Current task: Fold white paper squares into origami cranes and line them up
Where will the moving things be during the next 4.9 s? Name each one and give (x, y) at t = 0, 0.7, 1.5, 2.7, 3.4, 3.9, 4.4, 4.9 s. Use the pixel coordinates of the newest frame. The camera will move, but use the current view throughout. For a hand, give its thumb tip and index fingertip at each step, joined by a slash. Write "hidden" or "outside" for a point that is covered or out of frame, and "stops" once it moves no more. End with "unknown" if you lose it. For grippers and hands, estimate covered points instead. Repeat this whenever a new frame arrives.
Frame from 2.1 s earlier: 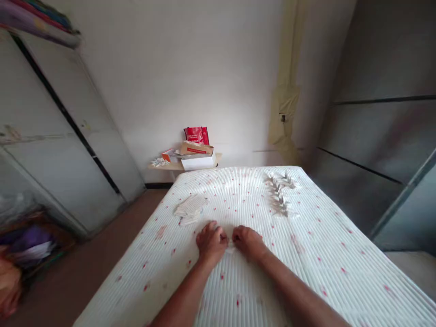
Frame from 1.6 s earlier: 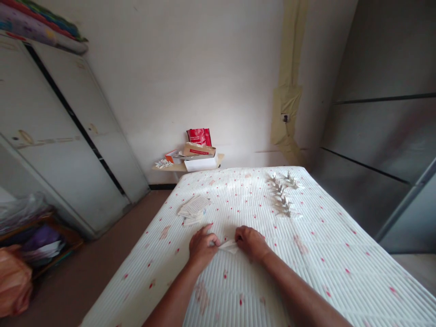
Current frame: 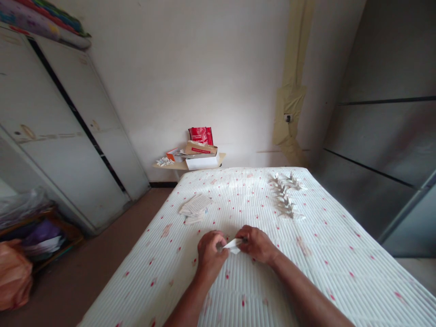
left hand: (222, 249)/(225, 247) (223, 259)/(234, 259) (220, 253)/(232, 243) (220, 255)/(229, 258) (223, 260)/(230, 260) (227, 261)/(230, 261) (228, 264)/(230, 261) (229, 259)/(230, 264)
right hand: (243, 246)/(236, 243) (240, 240)/(240, 248) (243, 246)/(238, 244) (244, 251)/(229, 248) (243, 258)/(240, 265) (242, 260)/(237, 260) stops

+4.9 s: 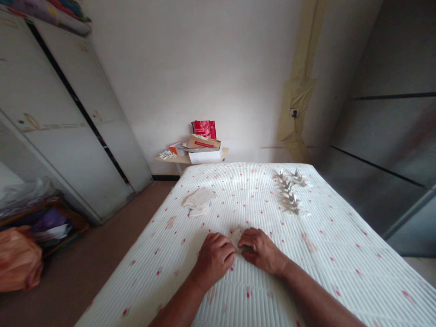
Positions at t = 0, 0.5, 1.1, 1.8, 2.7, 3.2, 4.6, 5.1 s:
left hand: (233, 252)/(234, 257) (232, 251)/(233, 258) (230, 258)/(236, 255) (229, 255)/(234, 256) (230, 256)/(236, 256) (232, 250)/(237, 252) (233, 240)/(238, 240) (237, 240)/(239, 241)
right hand: (247, 252)/(241, 253) (248, 251)/(241, 251) (249, 252)/(241, 250) (249, 252)/(240, 250) (250, 251)/(240, 249) (251, 251)/(240, 248) (246, 238)/(242, 242) (244, 236)/(241, 240)

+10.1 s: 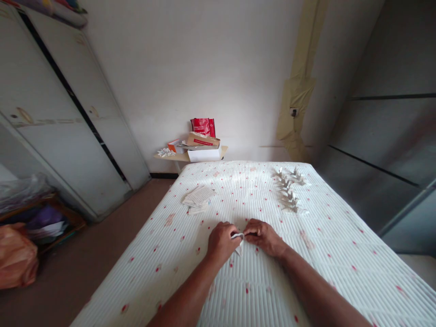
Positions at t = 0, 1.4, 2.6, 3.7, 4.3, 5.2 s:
left hand: (237, 237)/(237, 238) (237, 237)/(238, 236) (236, 233)/(236, 236) (234, 226)/(240, 228) (235, 227)/(240, 229) (237, 230)/(240, 229)
right hand: (243, 237)/(241, 240) (244, 237)/(241, 238) (243, 234)/(242, 239) (244, 233)/(243, 239) (241, 229)/(246, 241) (238, 228)/(243, 239)

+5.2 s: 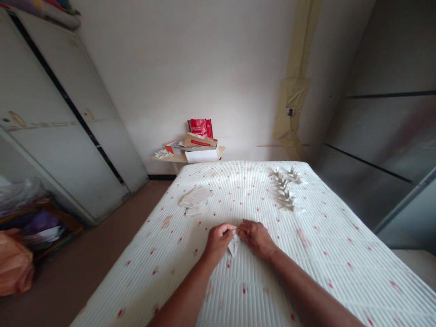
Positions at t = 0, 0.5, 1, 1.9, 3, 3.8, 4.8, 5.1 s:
left hand: (234, 230)/(237, 229) (233, 229)/(237, 229) (234, 230)/(238, 230) (222, 237)/(228, 241) (227, 235)/(227, 240) (226, 237)/(227, 239) stops
right hand: (236, 229)/(240, 239) (236, 230)/(240, 240) (239, 236)/(240, 239) (236, 237)/(236, 238) (234, 233)/(236, 239) (239, 235)/(241, 241) (231, 233)/(230, 239) (234, 236)/(232, 240)

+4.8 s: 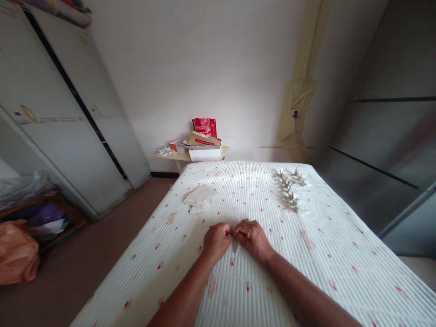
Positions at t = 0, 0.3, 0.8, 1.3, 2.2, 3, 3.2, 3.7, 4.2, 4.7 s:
left hand: (228, 236)/(230, 238) (227, 237)/(230, 238) (228, 237)/(232, 238) (227, 238)/(234, 241) (228, 244)/(232, 247) (229, 243)/(234, 246) (236, 248)/(234, 247) (237, 255)/(243, 252) (236, 266)/(244, 256) (235, 267)/(243, 255)
right hand: (235, 232)/(233, 238) (237, 235)/(236, 238) (241, 238)/(238, 238) (243, 239)/(241, 244) (239, 254)/(236, 253) (244, 274)/(236, 275) (256, 236)/(248, 236) (241, 233)/(235, 235) (236, 234)/(235, 233) (240, 241)/(236, 231)

